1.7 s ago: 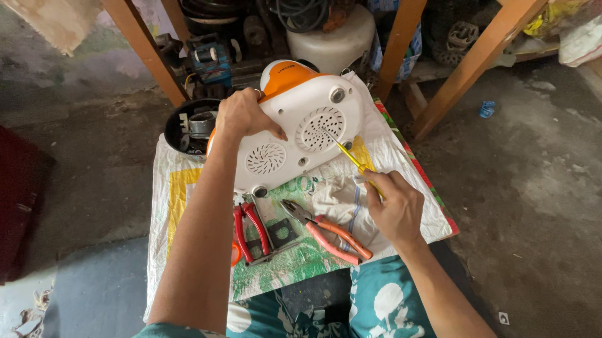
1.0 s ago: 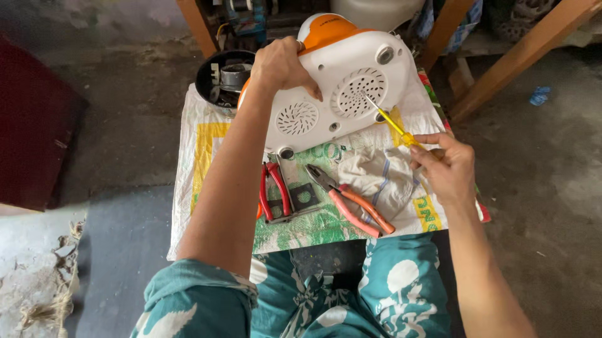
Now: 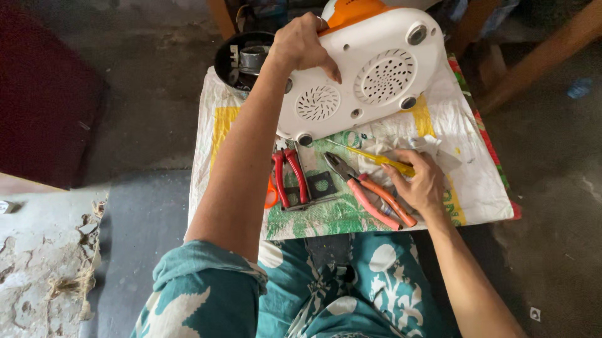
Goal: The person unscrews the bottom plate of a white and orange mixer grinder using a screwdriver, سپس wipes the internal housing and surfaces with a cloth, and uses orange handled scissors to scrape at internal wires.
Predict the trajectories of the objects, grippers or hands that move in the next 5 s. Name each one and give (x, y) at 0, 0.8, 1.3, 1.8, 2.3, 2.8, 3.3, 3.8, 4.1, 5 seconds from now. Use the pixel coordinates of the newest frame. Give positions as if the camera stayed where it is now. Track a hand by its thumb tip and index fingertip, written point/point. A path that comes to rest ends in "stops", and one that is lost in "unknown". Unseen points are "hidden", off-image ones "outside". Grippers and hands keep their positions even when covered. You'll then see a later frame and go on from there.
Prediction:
orange-handled scissors: (271, 188) (262, 203) (276, 185) (389, 154) (384, 134) (374, 136) (373, 148) (372, 147) (389, 146) (400, 122)
left hand: (334, 79)/(320, 27) (335, 80)/(320, 36) (334, 78)/(322, 36) (333, 74)/(319, 32) (354, 87)/(352, 18) (379, 146)/(371, 137) (368, 147)/(369, 148) (369, 148)/(369, 155) (381, 146)/(375, 148) (355, 86)/(342, 28)
right hand: (384, 164)/(394, 151) (264, 205)/(266, 188) (283, 187)/(284, 180) (421, 160)/(422, 155) (402, 156)/(399, 152) (385, 157)/(388, 145) (374, 153)/(385, 142) (380, 159)/(381, 144) (395, 157)/(398, 128) (410, 133)/(401, 109)

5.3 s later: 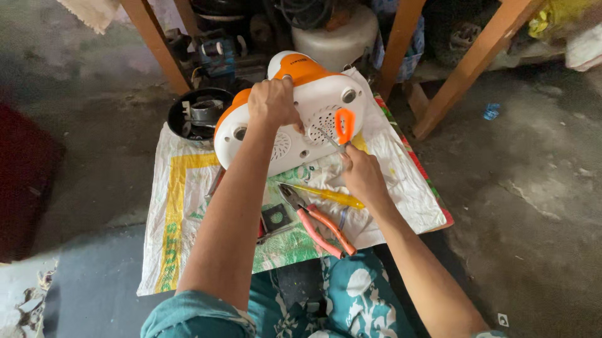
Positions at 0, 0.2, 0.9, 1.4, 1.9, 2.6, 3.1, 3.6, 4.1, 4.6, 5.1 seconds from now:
orange-handled scissors: (343, 147) (345, 154) (339, 145) (343, 152) (343, 150) (356, 163) (350, 152) (343, 147) (345, 152) (343, 146) (350, 158)
right hand: (343, 154)/(345, 153) (345, 155)/(336, 159) (352, 152)/(350, 150) (342, 151)/(331, 153) (344, 152)/(336, 153) (356, 165)/(352, 172) (347, 158)/(350, 171) (351, 159)/(353, 154) (348, 152)/(335, 154) (344, 153)/(349, 155) (345, 164)/(353, 177)

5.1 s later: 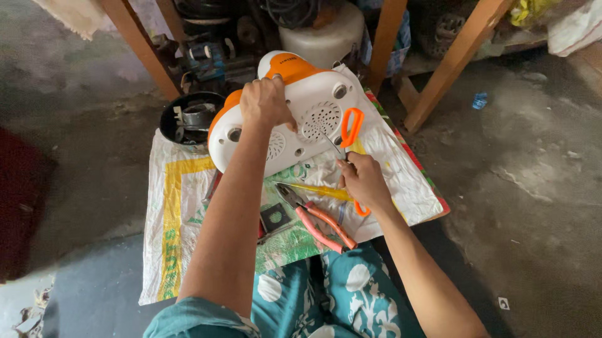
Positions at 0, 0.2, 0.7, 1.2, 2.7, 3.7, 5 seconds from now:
orange-handled scissors: (343, 155) (340, 150) (332, 149) (337, 153) (339, 155) (333, 149) (343, 153)
right hand: (339, 162)/(347, 174) (336, 157)/(346, 171) (337, 159)/(342, 158) (344, 152)/(330, 154) (337, 164)/(335, 171) (331, 151)/(323, 157) (340, 158)/(335, 164)

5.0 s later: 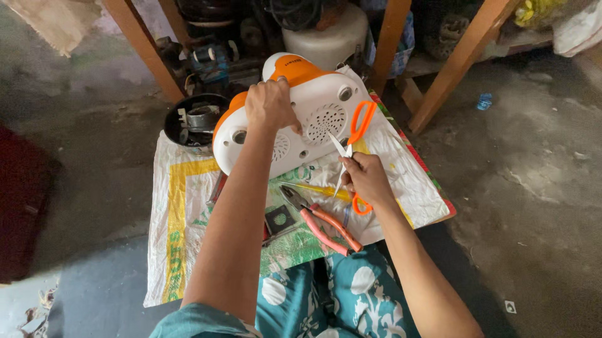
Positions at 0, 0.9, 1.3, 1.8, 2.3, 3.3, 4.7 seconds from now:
right hand: (344, 159)/(338, 165) (344, 153)/(355, 159) (343, 153)/(336, 159) (345, 165)/(351, 177) (341, 159)/(346, 174) (338, 160)/(345, 172) (344, 152)/(335, 159)

